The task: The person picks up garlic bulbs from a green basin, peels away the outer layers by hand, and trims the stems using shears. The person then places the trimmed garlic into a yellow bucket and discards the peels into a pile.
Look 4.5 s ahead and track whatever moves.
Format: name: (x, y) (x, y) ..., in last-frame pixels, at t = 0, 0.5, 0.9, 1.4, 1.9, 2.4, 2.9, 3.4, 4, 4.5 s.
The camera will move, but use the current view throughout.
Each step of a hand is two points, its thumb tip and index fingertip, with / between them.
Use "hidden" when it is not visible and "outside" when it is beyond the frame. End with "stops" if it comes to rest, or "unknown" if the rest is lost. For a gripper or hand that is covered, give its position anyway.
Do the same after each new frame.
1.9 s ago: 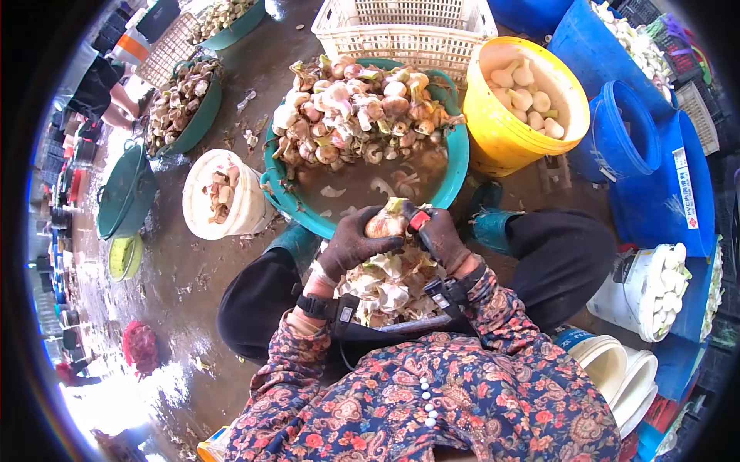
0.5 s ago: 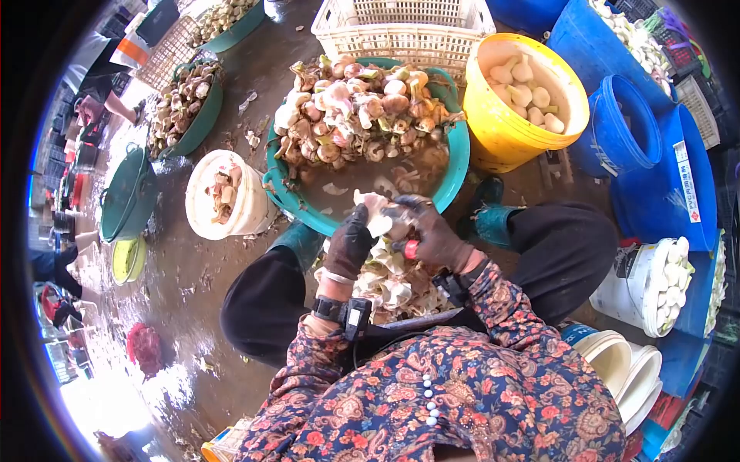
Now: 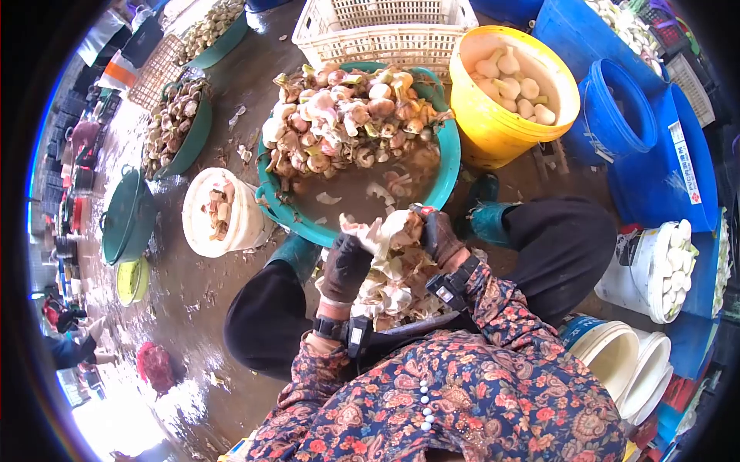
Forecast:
red and black shears: (424, 211) (418, 211) (417, 214) (418, 215) (413, 215) (432, 217) (424, 212) (425, 207) (446, 172) (416, 204)
garlic bulb: (401, 226) (400, 224) (397, 229) (399, 233) (399, 234) (418, 206) (399, 220) (403, 218) hidden hidden
left hand: (363, 243)/(364, 231) (396, 242)/(390, 212) (393, 254)/(389, 247) (400, 261)/(392, 254) (394, 238)/(388, 228) (408, 291)/(405, 279) (386, 226)/(388, 225) (432, 259)/(425, 251) (350, 114)/(342, 97) (395, 196)/(399, 185)
right hand: (413, 207)/(410, 210) (412, 202)/(415, 205) (406, 209)/(412, 212) (410, 208)/(413, 211) (405, 212)/(401, 219) (427, 209)/(414, 211) (415, 206)/(394, 204) (422, 200)/(416, 209) (437, 157)/(425, 165) (406, 197)/(411, 203)

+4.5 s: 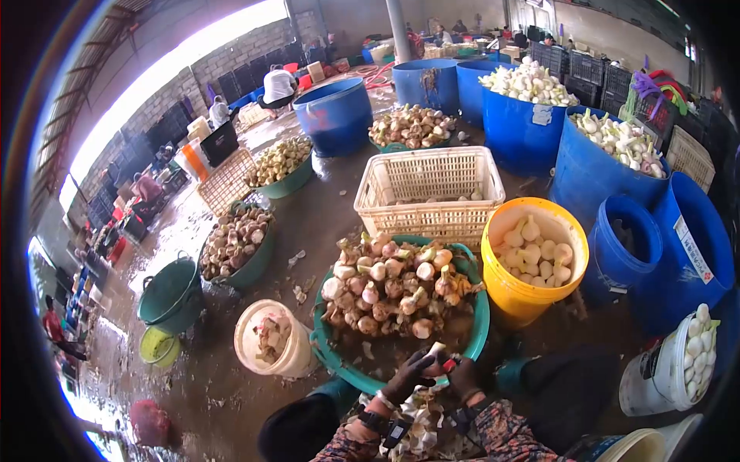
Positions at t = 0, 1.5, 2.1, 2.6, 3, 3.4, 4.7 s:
red and black shears: (447, 364) (436, 395) (425, 402) (425, 408) (436, 388) (460, 373) (479, 312)
garlic bulb: (432, 363) (414, 395) (407, 385) (409, 383) (411, 387) (436, 369) (447, 296)
left hand: (430, 358)/(435, 349) (418, 392)/(418, 390) (403, 393)/(398, 376) (394, 386)/(398, 375) (388, 385)/(397, 384) (296, 396)/(309, 383) (398, 380)/(402, 365)
right hand: (439, 359)/(443, 364) (425, 401)/(429, 393) (420, 396)/(418, 383) (416, 402)/(414, 372) (427, 380)/(428, 380) (452, 367)/(438, 374) (463, 307)/(454, 315)

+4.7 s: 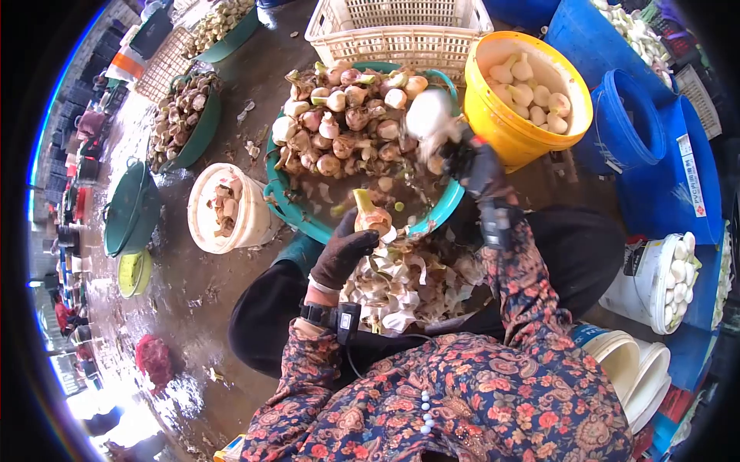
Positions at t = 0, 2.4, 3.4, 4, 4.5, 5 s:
red and black shears: (472, 141) (450, 212) (436, 205) (413, 225) (426, 214) (419, 238)
garlic bulb: (372, 222) (430, 224) hidden hidden hidden hidden
left hand: (370, 232)/(373, 210) (330, 286)/(333, 259) (392, 218)/(384, 203) (417, 249)/(410, 230) (411, 248)/(407, 225) (383, 227)/(385, 222)
right hand: (451, 133)/(439, 143) (442, 205)/(424, 206) (428, 191)/(418, 206) (408, 219)/(415, 224) (417, 204)/(398, 219) (399, 231)/(393, 220)

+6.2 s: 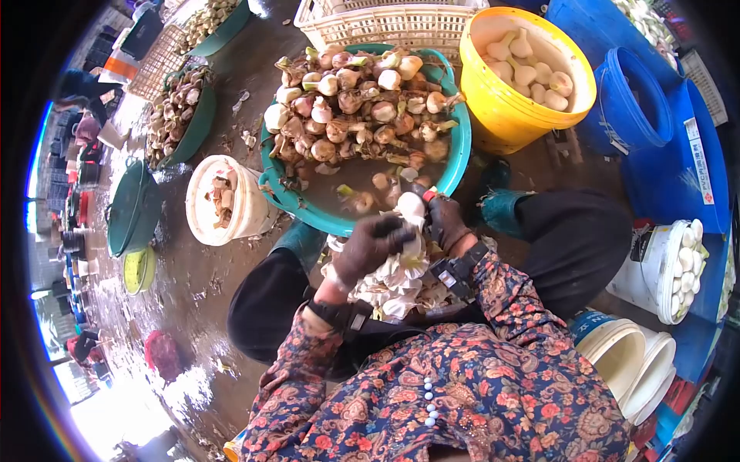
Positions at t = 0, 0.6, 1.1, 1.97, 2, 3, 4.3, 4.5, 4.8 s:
red and black shears: (427, 195) (436, 189) (404, 205) (406, 213) (405, 217) hidden (411, 203) (420, 200) (417, 199)
garlic bulb: (410, 209) (406, 188) hidden hidden hidden hidden hidden hidden hidden
garlic bulb: hidden hidden (393, 215) (397, 227) (396, 228) (421, 204) hidden hidden hidden
left hand: (411, 238)/(407, 235) (378, 202)/(360, 198) (405, 230)/(394, 198) (386, 229)/(380, 213) (383, 223)/(378, 212) (344, 281)/(358, 269) (406, 220)/(392, 198) (392, 213)/(390, 199) (390, 205)/(373, 181)
right hand: (421, 188)/(414, 193) (438, 176)/(420, 183) (399, 199)/(415, 207) (392, 207)/(385, 215) (390, 210)/(384, 214) (432, 182)/(414, 183) (403, 196)/(408, 198) (408, 191)/(401, 199) (406, 188)/(394, 202)

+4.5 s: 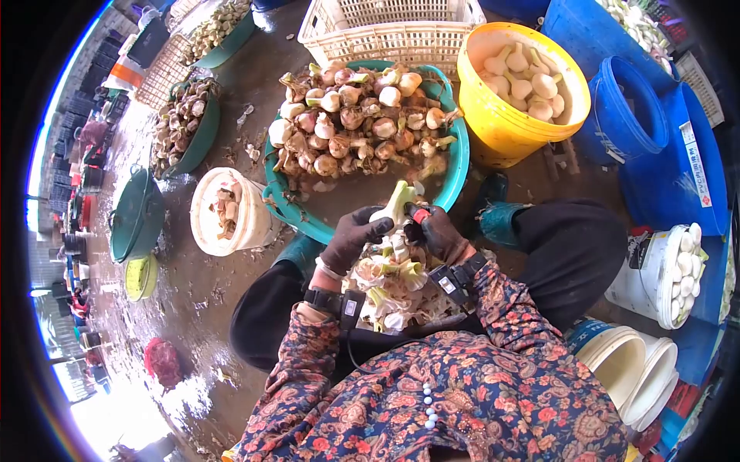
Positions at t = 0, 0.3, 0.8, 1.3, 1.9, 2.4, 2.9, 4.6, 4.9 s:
red and black shears: (419, 214) (416, 213) (401, 242) (440, 196) (435, 205) (430, 173) (409, 237) (448, 210) (428, 214)
garlic bulb: (388, 215) (399, 213) (381, 220) (423, 208) (421, 219) hidden hidden hidden hidden
garlic bulb: hidden hidden hidden hidden (396, 204) (385, 205) (391, 246) (415, 204) (400, 221)
left hand: (392, 226)/(390, 212) (390, 219)/(373, 195) (368, 230)/(367, 217) (375, 319)/(373, 304) (404, 206)/(403, 203) (397, 216)/(395, 197) (406, 261)/(392, 231) (336, 234)/(348, 227) (385, 231)/(376, 208)
right hand: (407, 205)/(400, 213) (405, 202)/(394, 215) (394, 238)/(380, 209) (431, 193)/(418, 196) (420, 211)/(414, 211) (417, 170)/(420, 177) (402, 236)/(409, 239) (433, 201)/(405, 191) (417, 204)/(393, 204)

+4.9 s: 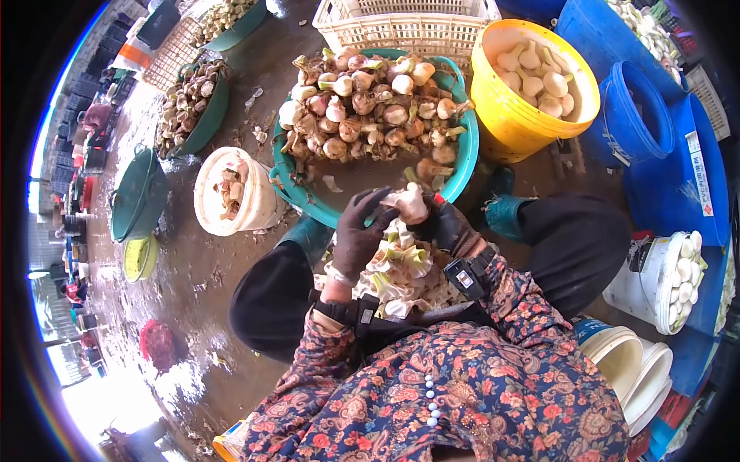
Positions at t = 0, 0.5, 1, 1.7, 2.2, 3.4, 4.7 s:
red and black shears: (437, 200) (433, 202) (426, 206) (444, 198) hidden (420, 216) (437, 217)
garlic bulb: (409, 204) (410, 212) (398, 214) (421, 202) (408, 216) hidden hidden
left hand: (395, 213)/(387, 190) (405, 237)/(399, 232) (377, 209)/(379, 205) (398, 269)/(388, 253) (392, 221)/(403, 230) (431, 236)/(417, 213) (399, 224)/(404, 222)
right hand: (427, 190)/(402, 188) (419, 198)/(400, 194) (416, 196)/(396, 217) (435, 189)/(418, 189) (408, 216)/(400, 207) (420, 217)/(430, 216) (419, 221)/(408, 211)

